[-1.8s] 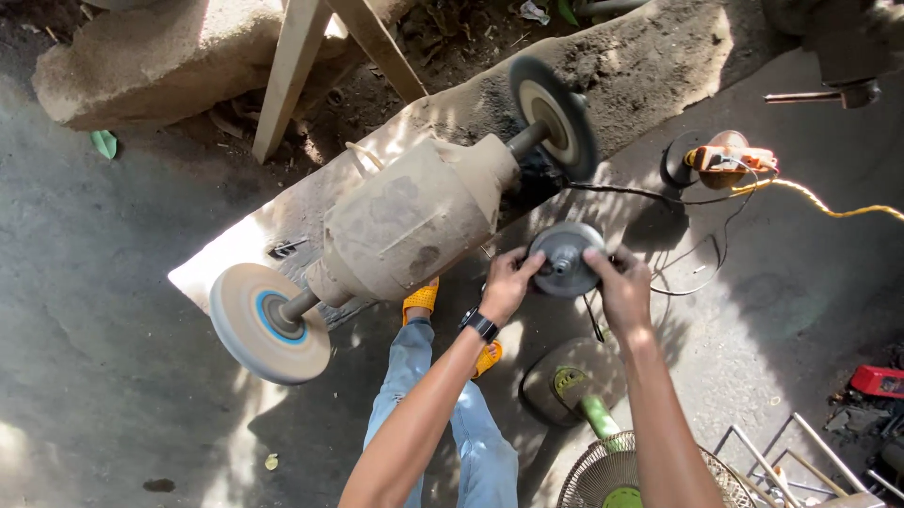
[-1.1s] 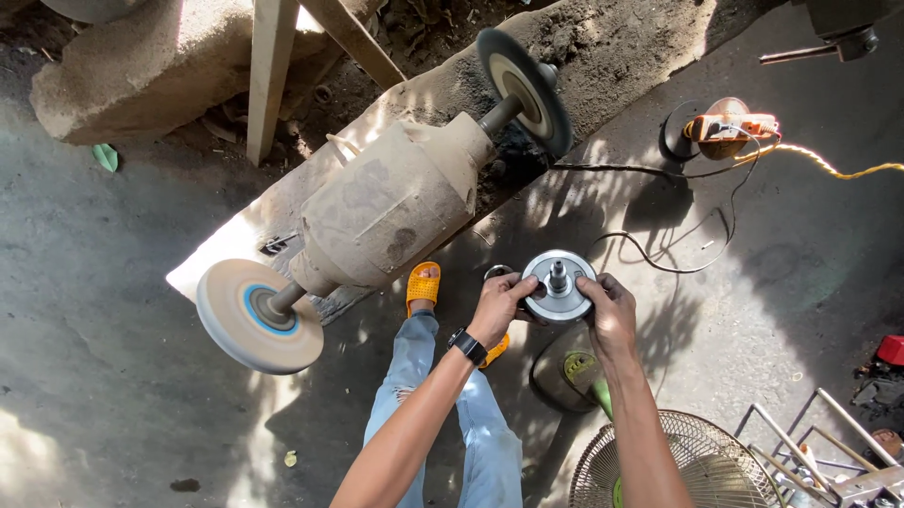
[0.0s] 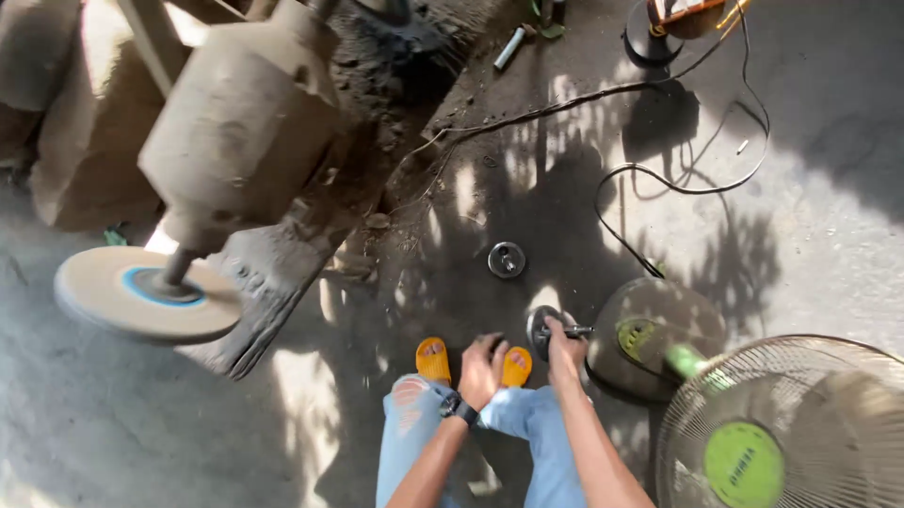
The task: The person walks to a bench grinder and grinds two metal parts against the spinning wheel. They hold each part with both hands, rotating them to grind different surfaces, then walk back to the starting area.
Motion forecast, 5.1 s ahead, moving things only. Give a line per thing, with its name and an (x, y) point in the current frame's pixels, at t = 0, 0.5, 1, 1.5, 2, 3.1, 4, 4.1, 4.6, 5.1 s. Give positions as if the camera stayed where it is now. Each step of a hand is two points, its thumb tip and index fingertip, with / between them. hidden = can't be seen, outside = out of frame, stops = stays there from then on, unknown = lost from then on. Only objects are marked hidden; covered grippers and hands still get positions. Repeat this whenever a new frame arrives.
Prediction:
steel crankshaft half (disc with shaft): (548, 332) (560, 273) (545, 270) stops
steel crankshaft half (disc with shaft): (506, 260) (516, 268) (522, 333) (541, 424) (516, 248) (481, 136) (483, 143) (482, 113) (467, 106) (478, 81)
left hand: (503, 342)/(500, 335) (517, 279)/(519, 260) (513, 318)/(503, 319) (538, 386)/(530, 388) (498, 268)/(482, 236) (471, 180)/(452, 140) (470, 177)/(457, 141) (470, 145)/(460, 129) (446, 141)/(442, 107) (462, 116)/(456, 108)
right hand: (551, 319)/(555, 316) (562, 265)/(582, 265) (547, 322)/(532, 324) (562, 398)/(542, 393) (556, 231)/(536, 240) (533, 107)/(509, 128) (542, 125)/(521, 149) (529, 81)/(509, 108) (530, 96)/(513, 116) (516, 48)/(503, 75)

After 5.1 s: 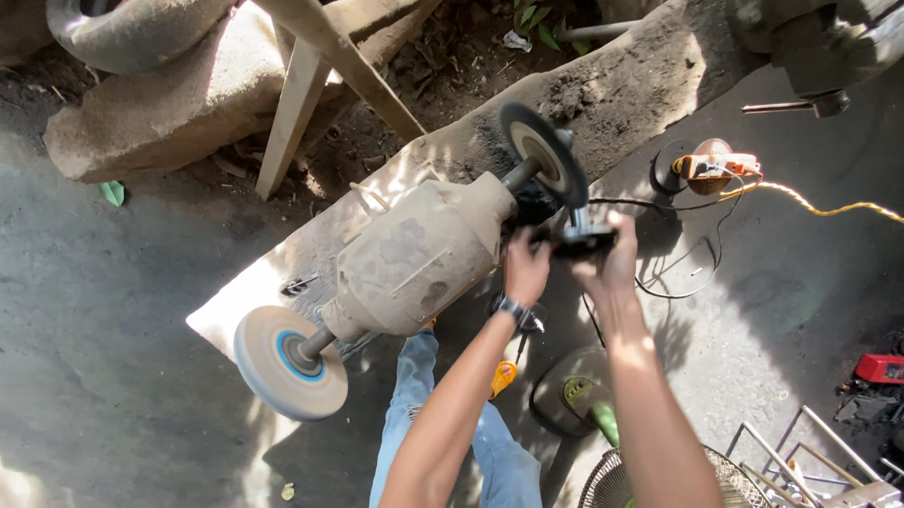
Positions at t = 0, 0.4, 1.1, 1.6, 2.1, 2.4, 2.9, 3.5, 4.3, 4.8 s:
steel crankshaft half (disc with shaft): (582, 241) (578, 289) (587, 238) (585, 298) (583, 271) (583, 314) (585, 230) (585, 296) (587, 316) (585, 261)
left hand: (547, 242)/(542, 229) (543, 290)/(557, 274) (547, 247)/(546, 229) (556, 318)/(575, 282) (543, 273)/(553, 251) (548, 334)/(575, 304) (549, 242)/(547, 222) (554, 307)/(553, 269) (555, 334)/(581, 303) (549, 265)/(547, 253)
right hand: (613, 217)/(594, 229) (610, 274)/(588, 276) (617, 216)/(589, 217) (615, 281)/(591, 284) (614, 256)/(606, 265) (615, 297)/(584, 297) (620, 213)/(598, 218) (616, 273)/(598, 278) (615, 299)/(594, 302) (614, 243)/(592, 241)

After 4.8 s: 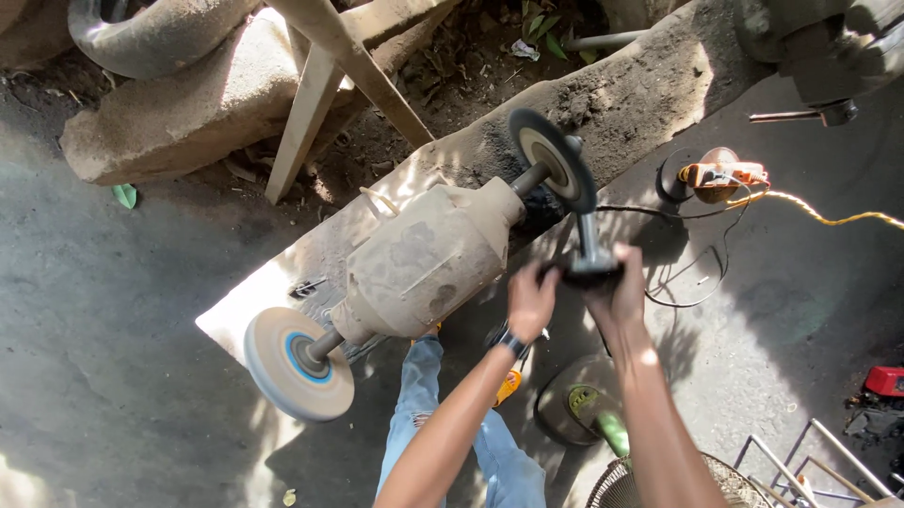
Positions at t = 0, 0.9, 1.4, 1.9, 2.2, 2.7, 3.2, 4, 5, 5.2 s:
steel crankshaft half (disc with shaft): (590, 270) (598, 328) (612, 203) (612, 205) (614, 205) (615, 202) (619, 200) (585, 327) (604, 249) (582, 245)
left hand: (554, 274)/(552, 262) (576, 328)/(582, 350) (572, 234)/(567, 228) (578, 227)/(566, 223) (579, 233)/(567, 232) (586, 233)/(568, 229) (590, 226)/(574, 222) (560, 335)/(563, 327) (578, 252)/(573, 240) (559, 248)/(553, 245)
right hand: (619, 252)/(597, 250) (593, 347)/(596, 321) (616, 207)/(625, 198) (615, 223)/(620, 214) (611, 229)/(614, 214) (621, 223)/(628, 213) (610, 235)/(616, 211) (596, 350)/(603, 338) (594, 262)/(586, 267) (582, 244)/(590, 250)

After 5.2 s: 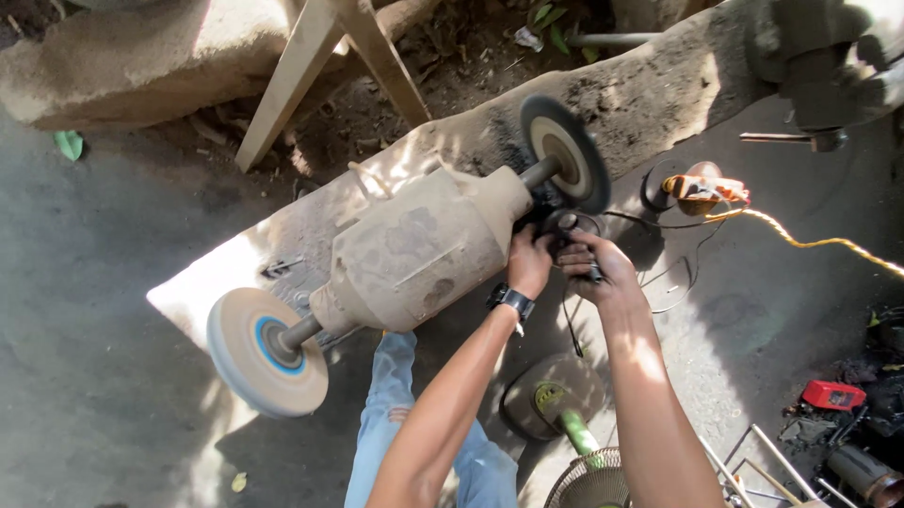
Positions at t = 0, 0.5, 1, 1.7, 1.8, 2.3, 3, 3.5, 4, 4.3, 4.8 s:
steel crankshaft half (disc with shaft): (573, 233) (595, 236) (580, 247) (574, 295) (610, 335) (608, 220) (602, 246) (602, 271) (602, 235) (595, 277) (580, 227)
left hand: (549, 234)/(543, 230) (568, 241)/(561, 231) (551, 260)/(541, 237) (534, 298)/(549, 272) (567, 320)/(586, 300) (556, 226)/(572, 226) (556, 264)/(579, 257) (562, 267)/(583, 262) (557, 239)/(568, 230) (548, 269)/(564, 262) (571, 235)/(570, 226)
right hand: (574, 231)/(581, 238) (590, 247)/(591, 255) (568, 263)/(562, 271) (573, 318)/(571, 301) (620, 356)/(610, 333) (576, 235)/(590, 217) (592, 268)/(596, 252) (588, 296)/(590, 265) (587, 251)/(589, 238) (612, 295)/(599, 262) (623, 211)/(582, 204)

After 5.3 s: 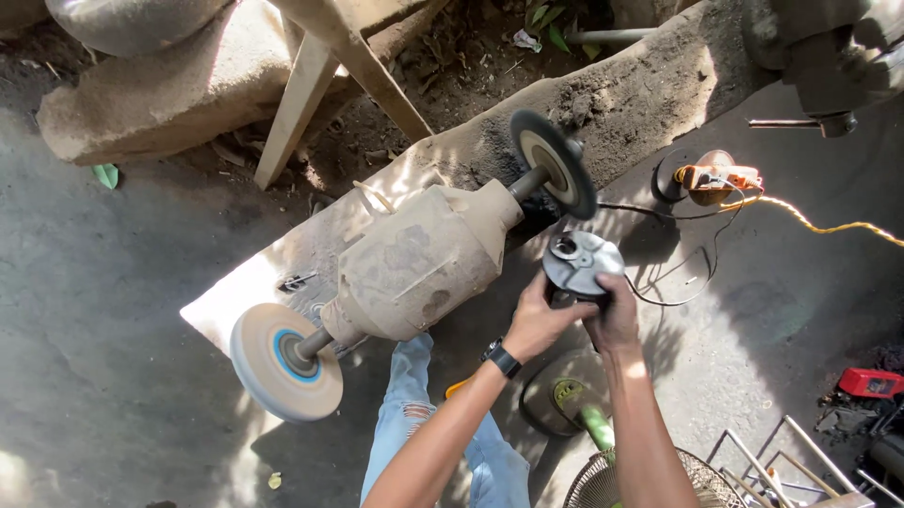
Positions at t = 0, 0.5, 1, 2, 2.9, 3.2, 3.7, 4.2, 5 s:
steel crankshaft half (disc with shaft): (526, 316) (526, 316) (526, 316) (526, 316) (526, 316) (526, 316) (495, 316) outside outside
steel crankshaft half (disc with shaft): (582, 264) (596, 245) (596, 240) (566, 240) (413, 415) (468, 361) (450, 354) (544, 486) outside
left hand: (587, 293)/(570, 255) (602, 282)/(590, 247) (604, 274)/(590, 248) (558, 269)/(559, 247) (398, 419)/(414, 404) (451, 360)/(466, 355) (436, 354)/(452, 350) outside outside
right hand: (605, 265)/(587, 248) (613, 257)/(599, 242) (627, 236)/(600, 223) (604, 235)/(582, 238) (444, 330)/(439, 321) (503, 350)/(511, 348) (497, 323)/(501, 323) outside outside

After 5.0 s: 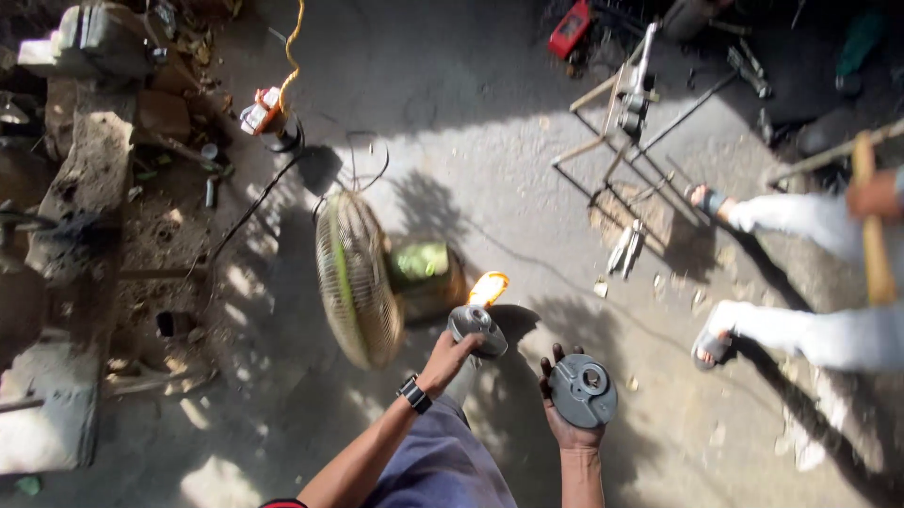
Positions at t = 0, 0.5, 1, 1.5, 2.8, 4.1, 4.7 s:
steel crankshaft half (disc with shaft): (583, 389) (691, 199) (885, 244) outside outside outside outside
steel crankshaft half (disc with shaft): (477, 330) (544, 180) (727, 185) outside outside outside outside
left hand: (478, 338)/(484, 337) (552, 185)/(555, 197) (729, 184)/(714, 194) outside outside outside outside
right hand: (607, 380)/(580, 350) (682, 224)/(666, 208) (837, 267)/(822, 246) outside outside outside outside

